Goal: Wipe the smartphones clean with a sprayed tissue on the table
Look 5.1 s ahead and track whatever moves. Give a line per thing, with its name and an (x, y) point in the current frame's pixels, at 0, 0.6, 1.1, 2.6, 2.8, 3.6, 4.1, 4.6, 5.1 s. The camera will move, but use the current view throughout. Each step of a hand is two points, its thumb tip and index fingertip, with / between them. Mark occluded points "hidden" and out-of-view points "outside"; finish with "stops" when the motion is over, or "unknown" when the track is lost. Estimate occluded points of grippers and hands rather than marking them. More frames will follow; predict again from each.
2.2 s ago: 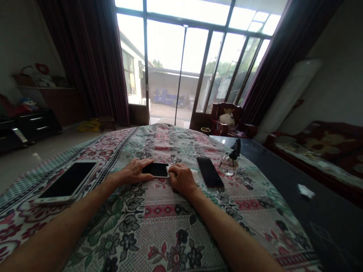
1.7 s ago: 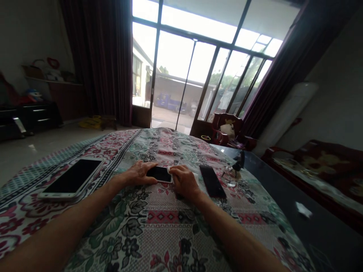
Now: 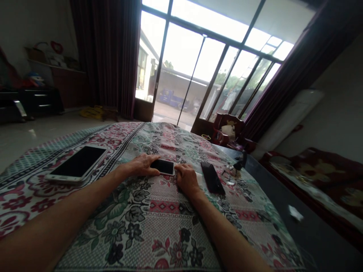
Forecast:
white tissue: (176, 166) (173, 171) (166, 171) (156, 171) (156, 170) (163, 170) (158, 170) (179, 164) (184, 169)
left hand: (159, 172)/(163, 158) (159, 172)/(163, 157) (159, 173)/(162, 157) (149, 172)/(156, 157) (149, 172)/(157, 157) (146, 171)/(156, 156) (148, 172)/(157, 151) stops
right hand: (179, 171)/(172, 169) (176, 177)/(170, 176) (167, 176)/(162, 177) (159, 174)/(154, 171) (160, 173)/(155, 171) (167, 174)/(162, 174) (162, 173)/(157, 172) (182, 166)/(178, 168) (161, 163)/(160, 166)

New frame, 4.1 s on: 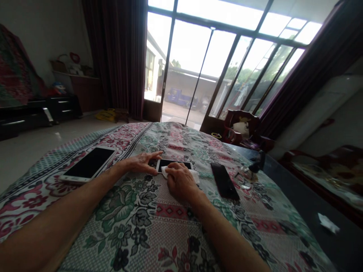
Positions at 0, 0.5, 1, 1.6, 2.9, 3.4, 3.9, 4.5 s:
small white smartphone: (174, 165) (173, 167) (165, 165) (175, 165) (174, 167) (172, 166) (174, 162) (174, 164)
white tissue: (165, 172) (187, 165) (192, 171) (161, 171) (188, 171) (179, 170) (175, 164) (179, 162)
left hand: (155, 173)/(164, 151) (156, 173)/(164, 152) (155, 173)/(163, 150) (156, 173)/(164, 150) (156, 172)/(164, 152) (157, 171)/(165, 153) (166, 173)/(167, 153) (163, 173)/(171, 164)
right hand: (170, 175)/(164, 174) (190, 167)/(186, 169) (168, 164)/(167, 167) (166, 173)/(160, 172) (195, 174)/(187, 172) (183, 173)/(180, 177) (179, 167)/(173, 166) (183, 164)/(176, 162)

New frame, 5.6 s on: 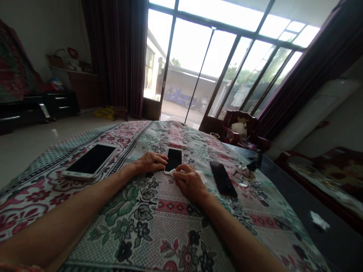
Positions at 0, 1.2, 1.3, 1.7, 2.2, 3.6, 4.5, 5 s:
white tissue: (173, 173) (168, 172) (168, 173) (187, 172) (169, 171) (182, 170) stops
right hand: (176, 176)/(170, 177) (171, 174)/(168, 178) (171, 174)/(168, 178) (190, 174)/(186, 175) (173, 172)/(169, 176) (186, 173)/(181, 173) (186, 171)/(181, 171) (184, 174)/(178, 172)

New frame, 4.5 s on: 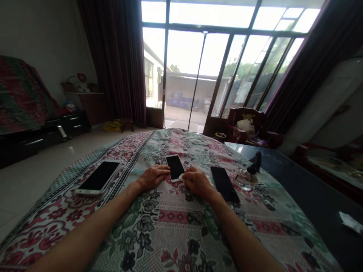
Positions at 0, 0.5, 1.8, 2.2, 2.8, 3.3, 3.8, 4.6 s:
white tissue: (181, 178) (180, 177) (183, 178) (181, 175) (168, 180) (181, 177) (173, 179) (177, 177)
right hand: (186, 179)/(181, 180) (184, 182)/(178, 181) (185, 180)/(181, 181) (182, 177)/(178, 179) (169, 183)/(167, 186) (182, 179)/(180, 182) (177, 180)/(174, 182) (180, 178)/(176, 179)

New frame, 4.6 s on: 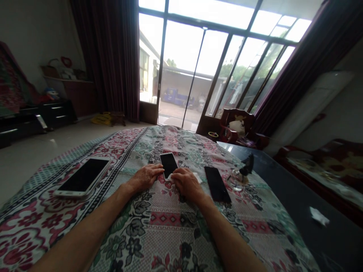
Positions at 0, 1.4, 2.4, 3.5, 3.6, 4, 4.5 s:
small white smartphone: (169, 165) (163, 176) (159, 173) (154, 174) (153, 176) (159, 173) (159, 174)
white tissue: (170, 178) (174, 176) (155, 181) (154, 174) (153, 169) (150, 180) (159, 184)
left hand: (158, 174)/(165, 171) (149, 183)/(155, 163) (144, 181)/(153, 164) stops
right hand: (173, 178)/(169, 179) (179, 184)/(173, 175) (160, 184)/(153, 184) (157, 177)/(150, 176) (156, 173)/(151, 172) (153, 183)/(146, 183) (163, 188)/(156, 188)

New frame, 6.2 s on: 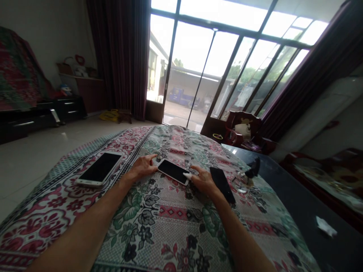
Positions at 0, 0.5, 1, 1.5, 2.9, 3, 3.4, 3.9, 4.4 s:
small white smartphone: (174, 172) (167, 178) (169, 177) (169, 177) (164, 171) stops
white tissue: (188, 176) (185, 185) (185, 172) (178, 172) (180, 152) (181, 153) (181, 150) (179, 154) (175, 157)
left hand: (157, 168)/(158, 156) (164, 166)/(162, 157) (173, 184)/(172, 162) (171, 184)/(174, 163) (166, 171)/(171, 157) (167, 171)/(172, 157) (171, 168)/(172, 156) (171, 166)/(173, 155) (169, 165)/(172, 154)
right hand: (194, 176)/(189, 168) (194, 186)/(183, 181) (188, 177)/(184, 172) (181, 175)/(176, 172) (184, 156)/(179, 153) (183, 156)/(180, 153) (182, 155)/(180, 150) (180, 157)/(177, 152) (177, 158)/(175, 154)

